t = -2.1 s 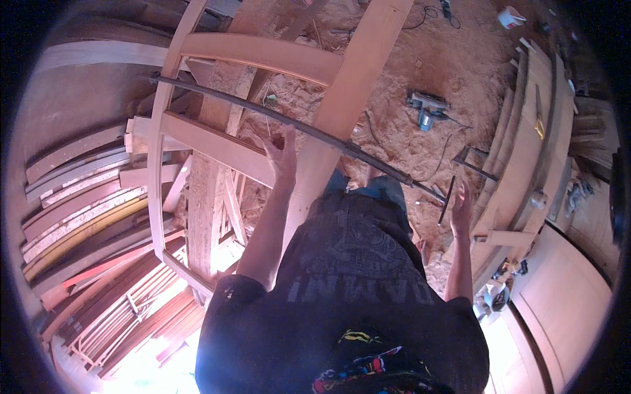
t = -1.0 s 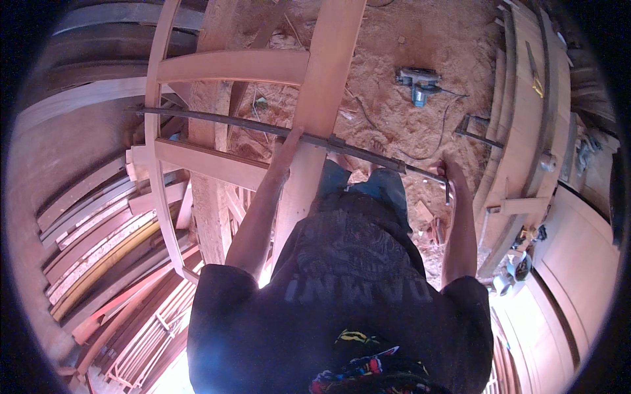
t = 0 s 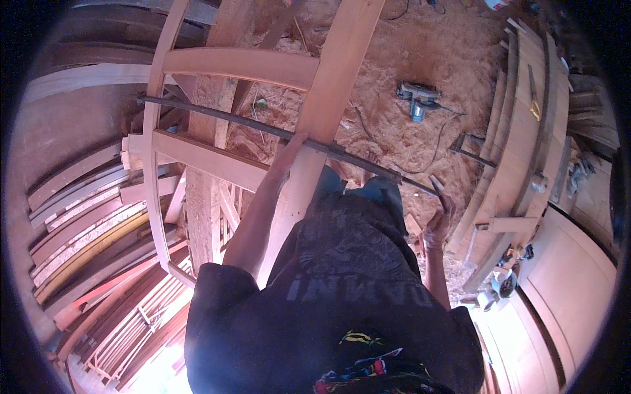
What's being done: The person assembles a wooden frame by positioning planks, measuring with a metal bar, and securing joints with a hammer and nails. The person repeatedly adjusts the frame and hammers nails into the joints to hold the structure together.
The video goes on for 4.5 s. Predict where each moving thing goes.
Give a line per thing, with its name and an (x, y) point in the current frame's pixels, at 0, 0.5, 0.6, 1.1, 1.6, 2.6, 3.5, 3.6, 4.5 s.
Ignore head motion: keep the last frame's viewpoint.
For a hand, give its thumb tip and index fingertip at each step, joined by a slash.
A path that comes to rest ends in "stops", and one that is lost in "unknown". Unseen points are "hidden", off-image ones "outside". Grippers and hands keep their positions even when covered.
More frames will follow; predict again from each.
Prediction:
left hand: (306, 134)/(308, 133) (281, 142)/(278, 145) (284, 133)/(275, 139) (314, 80)/(312, 78) (318, 88)/(312, 80) (326, 96)/(318, 83) (321, 92)/(312, 85) (321, 89)/(312, 84) (290, 76)/(303, 78)
right hand: (441, 206)/(443, 194) (429, 174)/(427, 191) (443, 179)/(431, 187) (421, 194)/(426, 183) (426, 192)/(435, 186) (426, 200)/(432, 183) (428, 179)/(427, 190) (429, 177)/(427, 188) (436, 175)/(429, 195)

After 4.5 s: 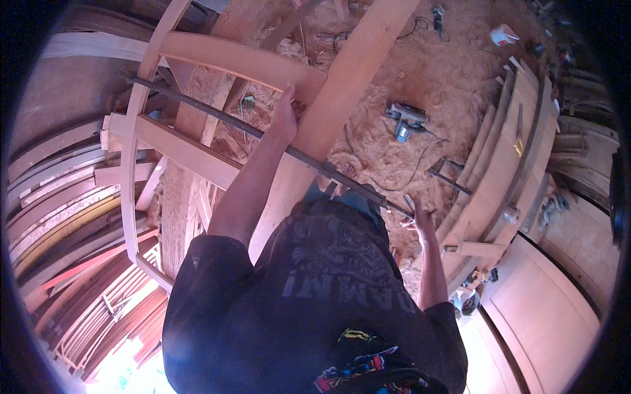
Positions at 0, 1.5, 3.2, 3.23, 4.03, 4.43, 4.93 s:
long metal bar clamp: (289, 150) (286, 125) (343, 135) (343, 134) (341, 135) (331, 137) (302, 137)
left hand: (289, 83)/(300, 86) (284, 138)/(269, 126) (278, 202)/(274, 193) (279, 202)/(275, 193) (290, 188)/(280, 177) (284, 187)/(279, 178) (277, 188)/(272, 178)
right hand: (415, 199)/(404, 217) (422, 201)/(413, 208) (426, 199)/(428, 214) (426, 199)/(429, 215) (420, 198)/(427, 217) (426, 214)/(433, 207) (418, 199)/(409, 216)

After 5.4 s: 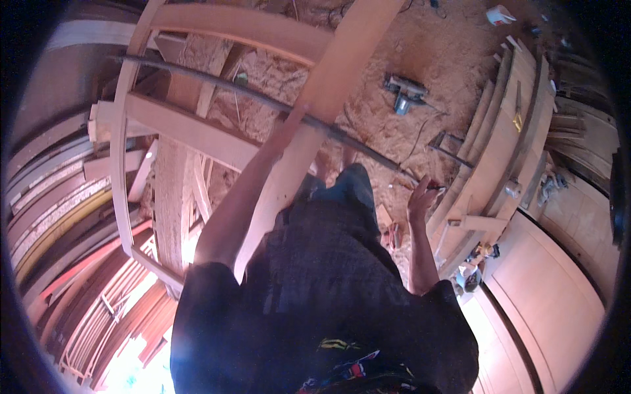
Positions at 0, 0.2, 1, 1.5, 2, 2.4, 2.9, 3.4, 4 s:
long metal bar clamp: (296, 112) (289, 119) (292, 87) (297, 72) (306, 77) (315, 62) (269, 43) stops
left hand: (306, 104)/(308, 109) (299, 111)/(301, 113) (245, 155)/(248, 156) (270, 208)/(266, 220) (255, 200)/(256, 210) (256, 198)/(259, 205) (186, 177)/(194, 176) (121, 121)/(137, 109) (128, 133)/(140, 130)
right hand: (425, 175)/(429, 178) (419, 175)/(421, 180) (429, 171)/(434, 175) (431, 161)/(437, 163) (427, 168)/(430, 169) (435, 165)/(444, 167) (356, 53)/(367, 39) (282, 30)/(299, 10) (287, 32)/(297, 12)

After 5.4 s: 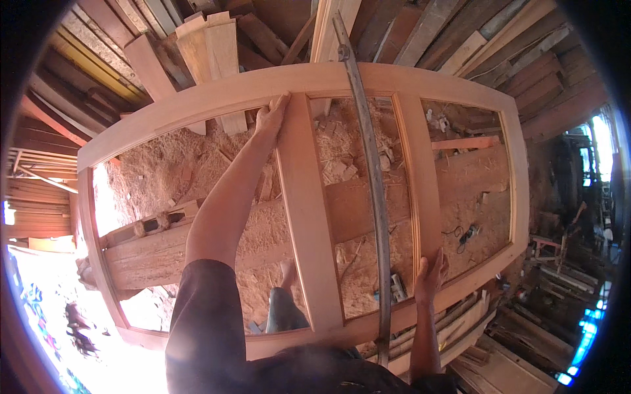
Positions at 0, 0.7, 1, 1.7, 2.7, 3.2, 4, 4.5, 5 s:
left hand: (291, 95)/(285, 103) (314, 231)/(293, 208) (312, 225)/(286, 200) (310, 224)/(285, 202) (270, 276)/(257, 253) (284, 280)/(276, 270) (280, 264)/(277, 249) (281, 311)/(264, 297) (286, 361)/(276, 349)
right hand: (425, 260)/(443, 249) (204, 220)/(233, 215) (224, 178)/(247, 181) (246, 225)/(264, 231) (421, 354)/(415, 358) (382, 380)/(374, 380) (321, 379)/(316, 378) (341, 381)/(333, 381) (371, 384)/(363, 385)

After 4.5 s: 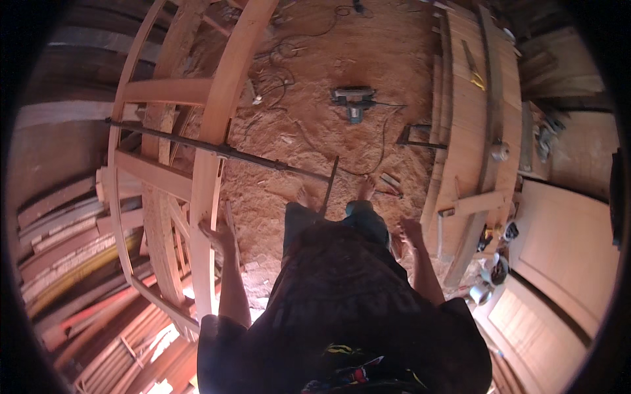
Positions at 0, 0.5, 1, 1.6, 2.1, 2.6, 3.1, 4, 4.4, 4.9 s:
hatchet-style hammer with wooden handle: hidden (346, 226) (346, 226) (346, 226) (346, 226) (334, 246) (344, 259) (373, 216) (323, 157) (228, 153)
left hand: (224, 215)/(200, 218) (303, 247)/(296, 246) (315, 264)/(315, 259) (282, 287)/(282, 285) (311, 285)/(300, 280) (301, 274)/(297, 277) (311, 269)/(306, 260) (302, 214)/(311, 202) (240, 185)/(230, 161) (204, 191)/(214, 191)
right hand: (401, 215)/(398, 224) (444, 186)/(441, 196) (434, 188)/(434, 197) (377, 272)/(380, 275) (327, 244)/(331, 244) (320, 235)/(322, 224) (338, 269)/(340, 260) (318, 251)/(326, 248) (271, 206)/(277, 190) (180, 172)/(192, 177)

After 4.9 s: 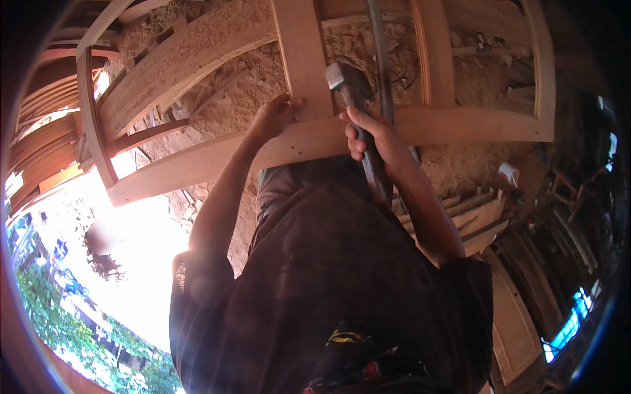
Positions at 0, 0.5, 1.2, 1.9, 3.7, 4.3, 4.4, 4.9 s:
hatchet-style hammer with wooden handle: (359, 110) (370, 101) (362, 100) (363, 106) outside outside (217, 14) (217, 47)
left hand: (299, 99)/(295, 99) (304, 102)/(304, 109) (303, 103)/(302, 110) (301, 102)/(303, 110) outside outside outside/(232, 4) (227, 39)/(220, 57)
right hand: (354, 108)/(345, 119) (348, 100)/(355, 103) (343, 112)/(353, 108) (345, 115)/(353, 111) outside outside outside (349, 44)/(354, 28)

